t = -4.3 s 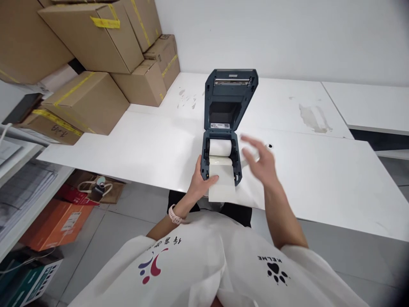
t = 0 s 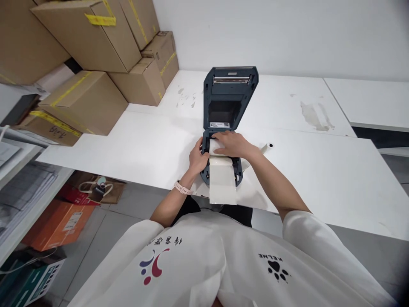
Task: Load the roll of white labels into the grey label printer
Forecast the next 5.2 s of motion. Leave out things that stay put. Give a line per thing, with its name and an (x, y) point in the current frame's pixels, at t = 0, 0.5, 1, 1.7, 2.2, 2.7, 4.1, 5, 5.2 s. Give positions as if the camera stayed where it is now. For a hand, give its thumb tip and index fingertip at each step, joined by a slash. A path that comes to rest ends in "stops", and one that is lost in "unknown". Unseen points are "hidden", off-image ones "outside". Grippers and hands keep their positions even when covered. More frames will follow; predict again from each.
grey label printer with hinged lid: (224, 126) (224, 128) (224, 127) (224, 126) (224, 127) (224, 126) (224, 127) (223, 154) (222, 155)
large wide roll of white labels: (220, 148) (241, 141) (258, 128) (255, 132) stops
small narrow roll of white labels: (268, 147) hidden hidden (269, 151) (219, 147) (222, 151) (220, 153) hidden hidden
left hand: (208, 155)/(204, 136) (207, 155)/(204, 136) (207, 155)/(203, 137) (207, 155)/(203, 136) (207, 155)/(203, 136) (208, 154)/(204, 137) (220, 174)/(201, 154) (219, 165)/(201, 147) (220, 167)/(203, 148)
right hand: (215, 151)/(211, 139) (241, 154)/(229, 131) (256, 132)/(258, 117) (269, 156)/(263, 149) (216, 150)/(209, 142) (217, 189)/(216, 169) (244, 151)/(242, 131) (232, 166)/(245, 144) (230, 167)/(242, 148)

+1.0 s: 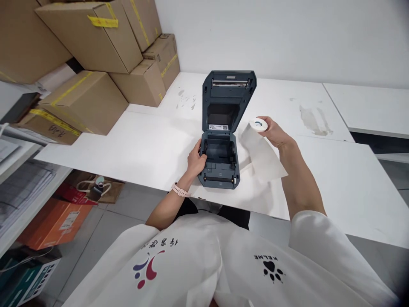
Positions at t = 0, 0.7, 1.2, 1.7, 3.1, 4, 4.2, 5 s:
grey label printer with hinged lid: (222, 130) (223, 128) (223, 129) (222, 128) (222, 130) (220, 157) stops
small narrow roll of white labels: hidden (267, 154) (216, 150) (219, 153) (218, 155) hidden hidden hidden
left hand: (205, 156)/(202, 138) (205, 156)/(201, 138) (205, 156)/(201, 138) (206, 156)/(202, 138) (217, 176)/(199, 155) (216, 167)/(199, 149) (217, 169)/(201, 149) (223, 193)/(218, 205)
right hand: (254, 135)/(257, 120) (267, 159)/(261, 152) (214, 152)/(207, 144) (214, 191)/(214, 171) (241, 154)/(239, 134) (229, 169)/(243, 147) (228, 169)/(240, 150) (224, 164)/(242, 144)

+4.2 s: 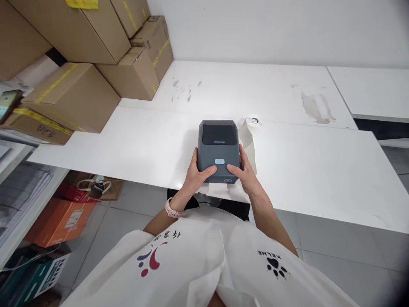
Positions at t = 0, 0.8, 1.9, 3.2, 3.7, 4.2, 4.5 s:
grey label printer with hinged lid: (219, 151) (219, 151) (220, 127) (220, 123) (220, 123) (220, 124) (221, 120)
large wide roll of white labels: (252, 125) (252, 125) (252, 125) (252, 125) (252, 125) (258, 125) (216, 143)
small narrow roll of white labels: hidden hidden (216, 149) hidden (276, 150) stops
left hand: (216, 164)/(199, 144) (223, 189)/(218, 200) (208, 146)/(200, 131) (203, 150)/(199, 130) stops
right hand: (227, 164)/(240, 143) (223, 158)/(241, 137) (262, 81)/(264, 60) unknown

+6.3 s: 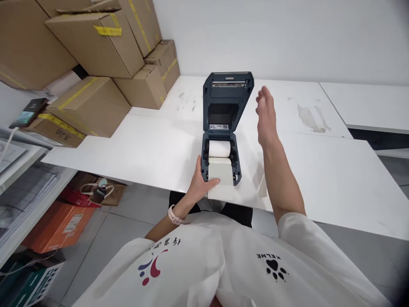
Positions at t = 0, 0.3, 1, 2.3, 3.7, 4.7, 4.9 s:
grey label printer with hinged lid: (223, 129) (224, 132) (222, 155) (221, 155) (223, 129) stops
large wide roll of white labels: (220, 149) (220, 149) hidden hidden (220, 149) (266, 127) (259, 134)
left hand: (221, 177)/(199, 154) (217, 177)/(197, 156) (213, 169)/(201, 155) (210, 190)/(204, 199) (206, 154)/(201, 144) (204, 155)/(203, 147) (204, 155)/(203, 147)
right hand: (259, 103)/(253, 89) (269, 99)/(244, 92) unknown

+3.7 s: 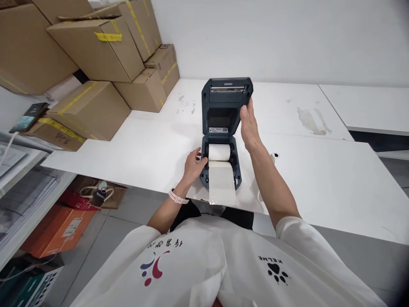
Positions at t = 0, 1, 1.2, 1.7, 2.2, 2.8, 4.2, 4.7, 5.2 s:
grey label printer with hinged lid: (222, 132) (221, 133) (222, 133) (221, 133) (221, 132) (222, 132) (222, 131) (223, 134) (222, 159)
large wide roll of white labels: (219, 153) (266, 131) (258, 137) (253, 139) stops
small narrow roll of white labels: (275, 156) (275, 156) (275, 156) (275, 156) (261, 150) (219, 156) (219, 156) (218, 156) hidden
left hand: (206, 157)/(201, 147) (203, 158)/(203, 150) (203, 158)/(203, 150) (203, 158)/(203, 150) (203, 158)/(202, 149) (205, 158)/(203, 150) (212, 156)/(205, 149) (221, 180)/(199, 157) (205, 170)/(195, 159)
right hand: (242, 109)/(246, 93) (256, 146)/(256, 120) (253, 144)/(257, 127) unknown

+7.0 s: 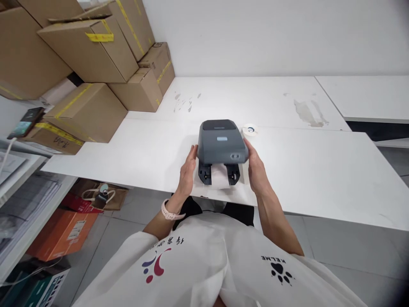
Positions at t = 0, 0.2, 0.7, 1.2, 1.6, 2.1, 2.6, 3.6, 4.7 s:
grey label printer with hinged lid: (221, 149) (221, 135) (219, 129) (219, 128) (219, 129) (219, 130) (219, 127) (219, 128) (219, 130)
large wide roll of white labels: (249, 132) (249, 132) (249, 132) (249, 132) (249, 132) (251, 134) (220, 141) (216, 148) (217, 151)
small narrow roll of white labels: hidden (216, 152) (216, 151) (229, 151) (264, 151) (264, 151) (264, 151) (264, 151) hidden
left hand: (192, 158)/(197, 144) (204, 145)/(199, 131) (208, 154)/(201, 138) (202, 155)/(200, 138) (202, 155)/(201, 138) (203, 154)/(200, 137) (203, 155)/(199, 137) (203, 152)/(201, 139) (211, 176)/(192, 158)
right hand: (250, 153)/(243, 138) (245, 129)/(245, 111) (218, 148)/(215, 149) (230, 159)/(222, 152) (260, 157)/(260, 151) (248, 142)/(249, 126) (223, 152)/(216, 135) (219, 176)/(211, 168) (261, 91)/(235, 90)

